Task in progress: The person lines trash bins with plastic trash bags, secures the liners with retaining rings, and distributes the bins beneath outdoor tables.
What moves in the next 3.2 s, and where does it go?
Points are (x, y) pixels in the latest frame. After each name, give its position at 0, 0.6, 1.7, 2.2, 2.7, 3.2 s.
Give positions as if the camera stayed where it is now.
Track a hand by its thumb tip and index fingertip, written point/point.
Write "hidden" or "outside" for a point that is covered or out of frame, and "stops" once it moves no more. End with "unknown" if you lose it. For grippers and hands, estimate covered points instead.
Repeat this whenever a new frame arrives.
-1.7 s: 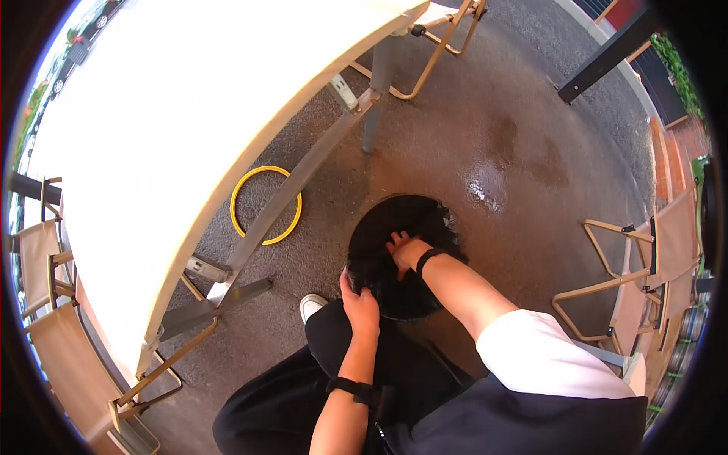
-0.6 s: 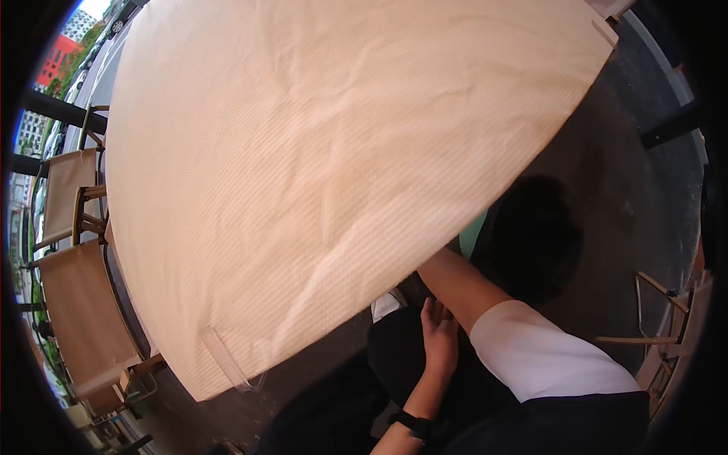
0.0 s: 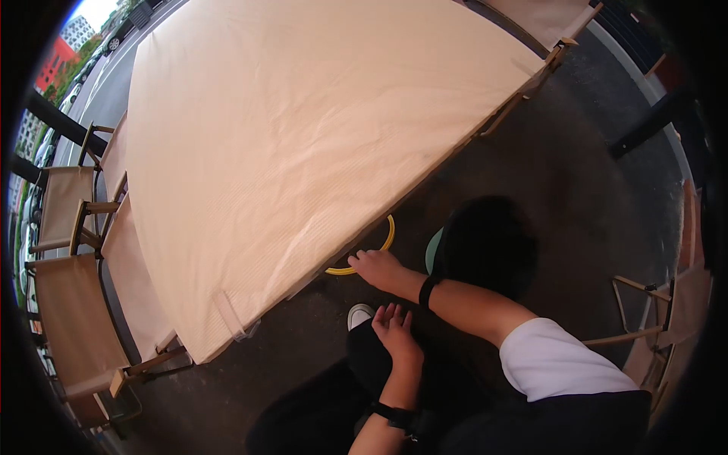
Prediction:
yellow retaining ring: (358, 241) (504, 262) (494, 253) (494, 253) (489, 252) (483, 252)
left hand: (395, 316)/(382, 306) (410, 301)/(394, 291) (445, 275)/(436, 271) (449, 274)/(441, 267) (455, 270)/(447, 233) (459, 268)/(443, 235)
right hand: (363, 269)/(361, 264) (558, 281)/(564, 271) (536, 275)/(535, 266) (533, 275)/(526, 274) (517, 242)/(528, 207) (519, 238)/(535, 214)

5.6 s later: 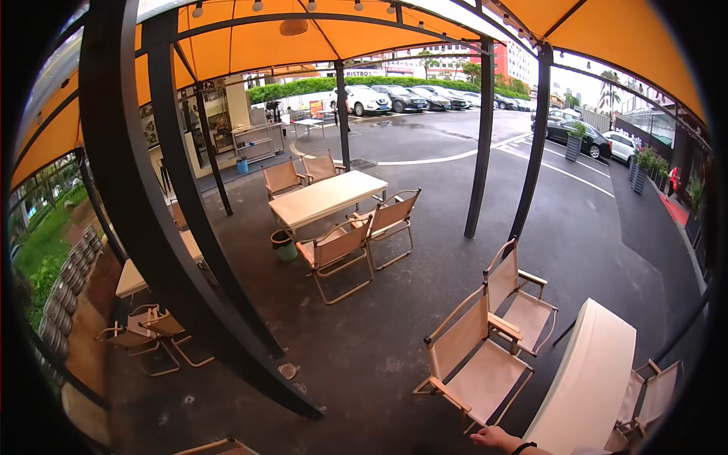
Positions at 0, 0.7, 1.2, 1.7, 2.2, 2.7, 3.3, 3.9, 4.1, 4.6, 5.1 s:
rectangular table with beige cloth: (329, 197) (329, 197) (329, 197) (329, 197) (329, 197) (329, 197) (316, 194) (310, 185) stops

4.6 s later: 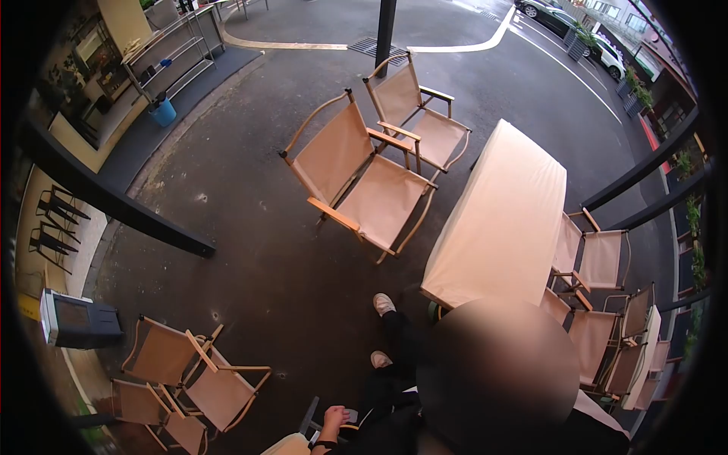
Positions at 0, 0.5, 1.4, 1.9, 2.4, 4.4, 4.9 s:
left hand: (340, 408)/(344, 407) (248, 304)/(251, 301) (151, 157)/(155, 156) unknown
right hand: (483, 353)/(481, 358) (390, 238)/(398, 247) (258, 128)/(262, 134) unknown

